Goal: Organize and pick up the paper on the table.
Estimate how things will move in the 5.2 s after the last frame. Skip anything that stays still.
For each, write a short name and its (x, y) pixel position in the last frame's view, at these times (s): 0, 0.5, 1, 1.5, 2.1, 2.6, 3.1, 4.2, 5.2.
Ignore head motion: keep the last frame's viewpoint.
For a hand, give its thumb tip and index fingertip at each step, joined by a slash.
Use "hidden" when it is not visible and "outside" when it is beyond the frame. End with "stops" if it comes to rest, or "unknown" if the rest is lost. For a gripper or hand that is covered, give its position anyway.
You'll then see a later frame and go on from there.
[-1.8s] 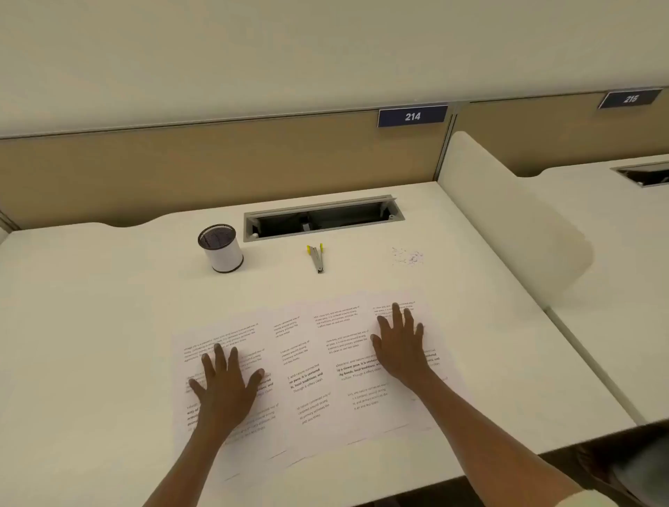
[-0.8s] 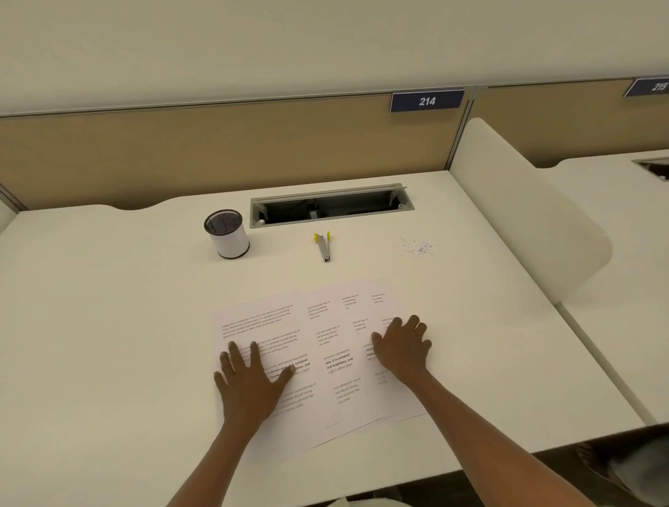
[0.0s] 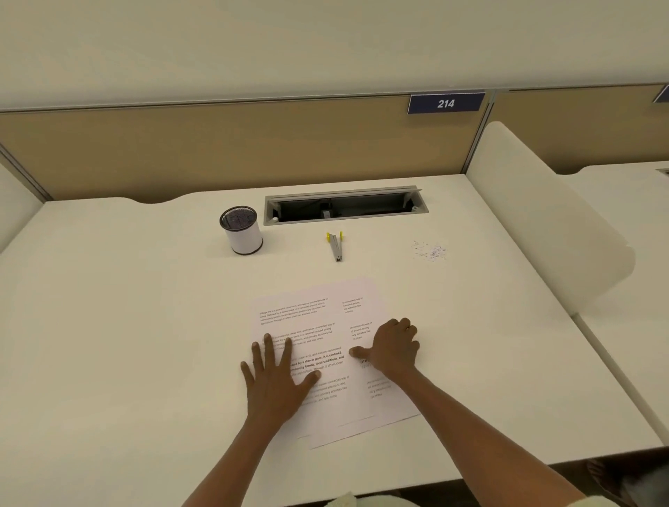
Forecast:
stack of printed white paper sheets: (332, 359) (330, 357) (332, 361) (302, 279) (300, 263) (298, 277) (300, 286) (297, 289) (291, 291)
left hand: (318, 371)/(284, 335) (319, 370)/(285, 337) (331, 369)/(293, 337) (274, 303)/(268, 294) (259, 288)/(256, 287) (261, 288)/(245, 274) (261, 281)/(246, 270) (256, 309)/(254, 294) (275, 324)/(268, 318)
right hand: (351, 348)/(392, 334) (352, 344)/(385, 320) (348, 342)/(360, 328) (340, 289)/(347, 276) (344, 272)/(348, 264) (337, 278)/(341, 265) (331, 273)/(336, 261) (326, 306)/(330, 297) (330, 300)/(337, 288)

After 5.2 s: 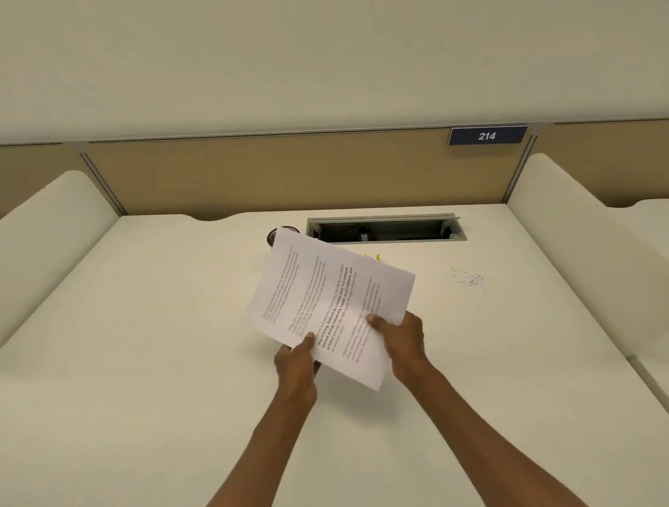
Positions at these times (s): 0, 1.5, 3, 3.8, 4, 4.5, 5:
stack of printed white paper sheets: (330, 307) (342, 316) (353, 307) (344, 295) (345, 287) (341, 309) (338, 305)
left hand: (313, 338)/(307, 332) (298, 338)/(289, 331) (331, 354)/(321, 341) (320, 297)/(315, 291) (318, 296)/(313, 290) (314, 317)/(311, 311) (316, 318)/(313, 311)
right hand: (368, 318)/(375, 307) (386, 333)/(390, 318) (371, 322)/(375, 309) (378, 296)/(376, 287) (375, 292)/(375, 282) (369, 320)/(368, 309) (372, 321)/(371, 309)

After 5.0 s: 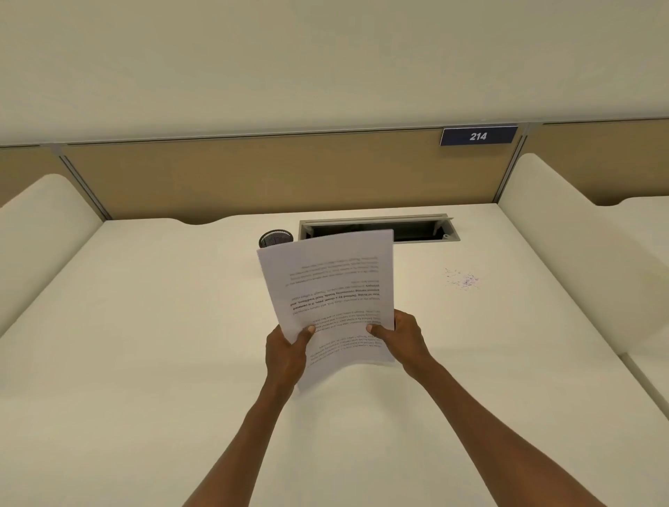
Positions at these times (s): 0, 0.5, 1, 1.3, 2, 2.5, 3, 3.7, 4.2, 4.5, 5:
stack of printed white paper sheets: (334, 310) (309, 293) (331, 302) (346, 324) (339, 323) (341, 320) (338, 319) (345, 338) (346, 337) (346, 347) (351, 346)
left hand: (311, 325)/(308, 317) (304, 321)/(299, 316) (291, 318)/(262, 328) (280, 305)/(229, 299) (294, 338)/(285, 332) (296, 346)/(291, 341) (294, 346)/(287, 337) (281, 332)/(250, 332) (317, 279)/(323, 279) (318, 292)/(325, 291) (321, 297)/(327, 296)
right hand: (369, 326)/(367, 314) (364, 322)/(372, 313) (377, 323)/(382, 310) (397, 330)/(397, 316) (389, 327)/(393, 313) (387, 343)/(389, 326) (392, 333)/(392, 319) (400, 302)/(399, 301) (384, 292)/(385, 289) (388, 298)/(379, 296) (361, 264)/(374, 255)

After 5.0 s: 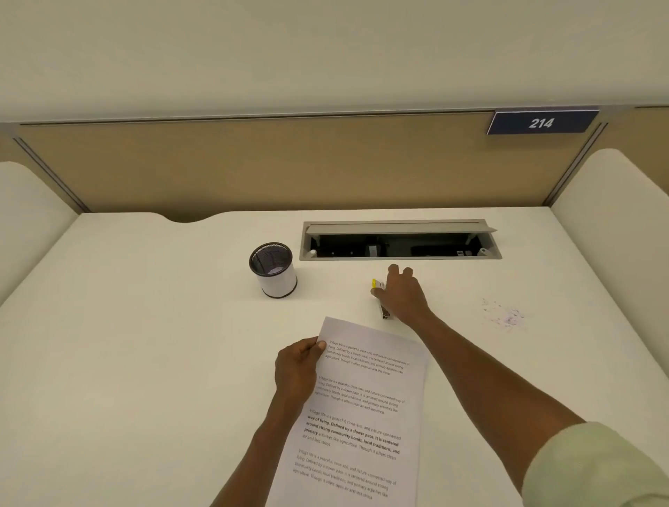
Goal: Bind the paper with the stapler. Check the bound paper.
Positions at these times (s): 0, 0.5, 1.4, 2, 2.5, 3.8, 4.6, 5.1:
stack of printed white paper sheets: (359, 414) (359, 420) (364, 435) (364, 436) (364, 434) (352, 426) (342, 428) (345, 420)
small yellow and silver stapler: (382, 296) (381, 298) (376, 329) (366, 341) (366, 337) (405, 290) (388, 300) (390, 307)
left hand: (323, 342)/(330, 341) (326, 342)/(333, 341) (337, 350)/(347, 349) (337, 350)/(345, 346) (338, 348)/(346, 344) (308, 354)/(313, 343) (299, 359)/(306, 352) (293, 355)/(297, 344)
right hand: (375, 291)/(392, 279) (370, 290)/(374, 276) (363, 343)/(354, 314) (353, 350)/(349, 327) (353, 346)/(349, 323) (394, 291)/(403, 286) (380, 295)/(399, 289) (428, 344)/(395, 352)

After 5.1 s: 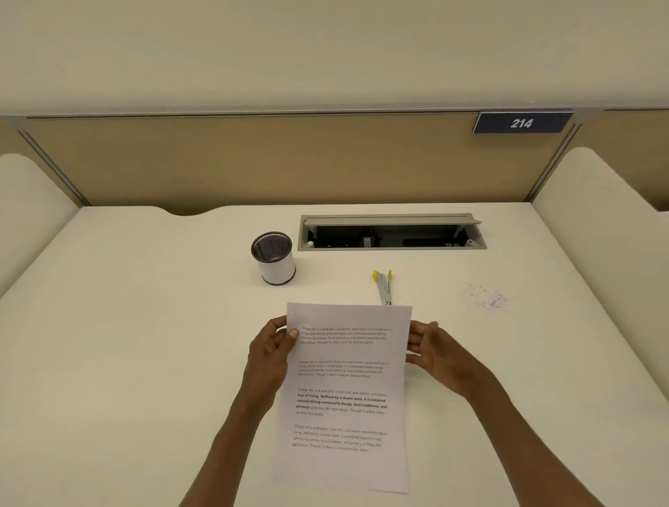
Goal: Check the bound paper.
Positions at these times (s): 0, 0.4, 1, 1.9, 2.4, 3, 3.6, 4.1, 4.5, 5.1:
stack of printed white paper sheets: (344, 389) (357, 397) (371, 410) (370, 431) (368, 427) (368, 424) (369, 416) (367, 412) (372, 405) (376, 409)
left hand: (296, 330)/(299, 321) (282, 315)/(289, 307) (288, 322)/(298, 321) (281, 347)/(284, 350) (279, 335)/(298, 334) (281, 327)/(297, 321) (282, 323)/(295, 324) (277, 312)/(283, 320) (288, 302)/(290, 306) (291, 296)/(297, 290)
right hand: (420, 316)/(390, 329) (392, 341)/(391, 326) (410, 345)/(406, 328) (407, 355)/(404, 338) (407, 351)/(402, 334) (404, 346)/(402, 333) (404, 341)/(401, 327) (400, 334)/(398, 322) (411, 334)/(409, 320) (427, 336)/(425, 320)

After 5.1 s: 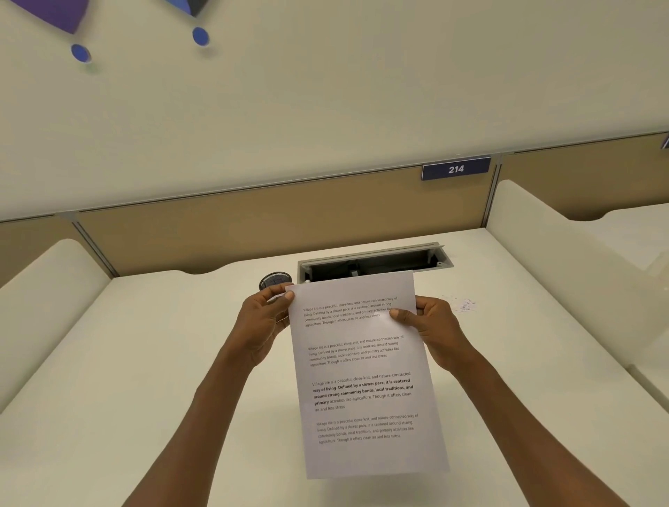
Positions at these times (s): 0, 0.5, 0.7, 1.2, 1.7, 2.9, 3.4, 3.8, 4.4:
stack of printed white paper sheets: (364, 372) (370, 365) (370, 362) (362, 353) (359, 350) (339, 330) (333, 320) (338, 335) (343, 368)
left hand: (292, 296)/(296, 291) (295, 293)/(296, 284) (304, 301)/(306, 290) (304, 302)/(308, 294) (334, 298)/(338, 286) (287, 289)/(290, 294) (286, 284)/(290, 292) (296, 300)/(294, 293) (305, 351)/(299, 335)
right hand: (392, 311)/(391, 303) (401, 306)/(398, 296) (405, 303)/(402, 292) (401, 295)/(409, 280) (342, 283)/(347, 279) (384, 253)/(375, 260) (382, 268)/(375, 275) (372, 322)/(372, 316) (380, 365)/(387, 370)

